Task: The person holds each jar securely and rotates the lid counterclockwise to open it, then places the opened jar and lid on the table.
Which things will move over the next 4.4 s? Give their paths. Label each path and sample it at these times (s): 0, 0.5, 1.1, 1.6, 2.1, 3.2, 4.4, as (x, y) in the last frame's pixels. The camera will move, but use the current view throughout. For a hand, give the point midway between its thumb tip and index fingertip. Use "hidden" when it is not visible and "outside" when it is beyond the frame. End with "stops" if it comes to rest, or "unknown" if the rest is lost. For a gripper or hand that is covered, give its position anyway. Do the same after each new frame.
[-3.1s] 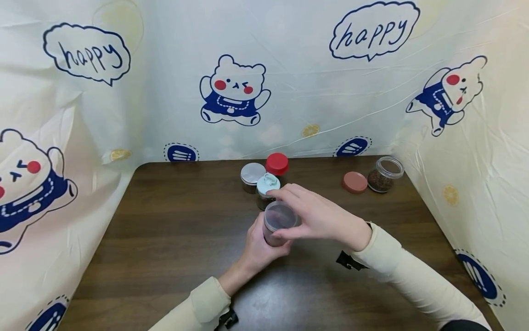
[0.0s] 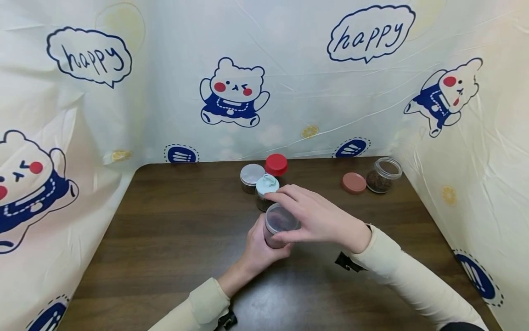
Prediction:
clear plastic lid: (282, 218) (281, 218) (282, 218) (309, 193) (349, 187) (359, 201) (357, 200)
right hand: (261, 219) (262, 217) (264, 218) (295, 192) (336, 183) (352, 207) (352, 206)

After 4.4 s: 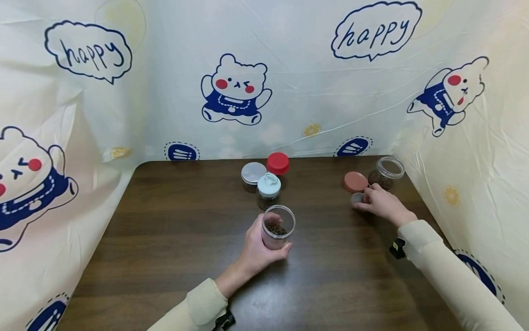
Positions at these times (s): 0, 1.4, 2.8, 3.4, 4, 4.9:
tall clear jar with dark contents: (278, 228) (280, 231) (286, 237) (300, 231) (360, 192) (398, 194)
left hand: (278, 233) (280, 236) (285, 242) (282, 238) (268, 225) (247, 216)
right hand: (354, 206) (310, 214) (282, 233) (296, 225) (359, 186) (399, 188)

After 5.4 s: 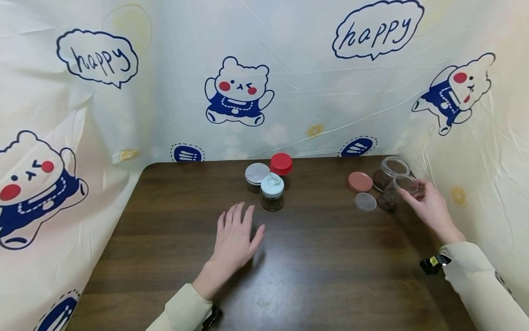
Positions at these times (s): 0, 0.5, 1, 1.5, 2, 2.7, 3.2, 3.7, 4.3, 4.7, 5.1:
clear jar with brown contents: (284, 176) (284, 176) (284, 176) (284, 176) (284, 176) (284, 176) (284, 176) (285, 177) (289, 178) (300, 186) (304, 205)
bright red lid: (281, 163) (281, 163) (281, 163) (281, 163) (281, 163) (281, 163) (281, 163) (282, 165) (290, 165) (306, 171) (317, 186)
left hand: (250, 217) (251, 219) (253, 220) (257, 221) (259, 222) stops
right hand: (401, 187) (416, 181) (381, 185) (333, 202) (305, 218) (295, 186) (275, 163) (269, 165) (277, 164) (293, 170) (304, 186)

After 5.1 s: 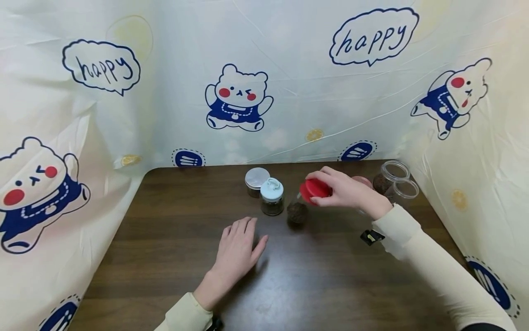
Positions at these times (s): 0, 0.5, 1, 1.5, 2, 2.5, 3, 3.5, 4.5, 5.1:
clear jar with brown contents: (303, 209) (291, 227) (285, 234) (281, 236) (284, 235) (283, 236) (278, 237) (270, 239) stops
bright red lid: (316, 190) (309, 212) (305, 219) (302, 223) (299, 225) (295, 223) (286, 220) (273, 221) stops
left hand: (253, 229) (246, 227) (245, 228) (274, 234) (283, 236) (281, 237) (279, 233) (275, 233) stops
right hand: (302, 190) (297, 212) (294, 221) (291, 223) (288, 225) (283, 223) (287, 216) (285, 215) (260, 223) (261, 223)

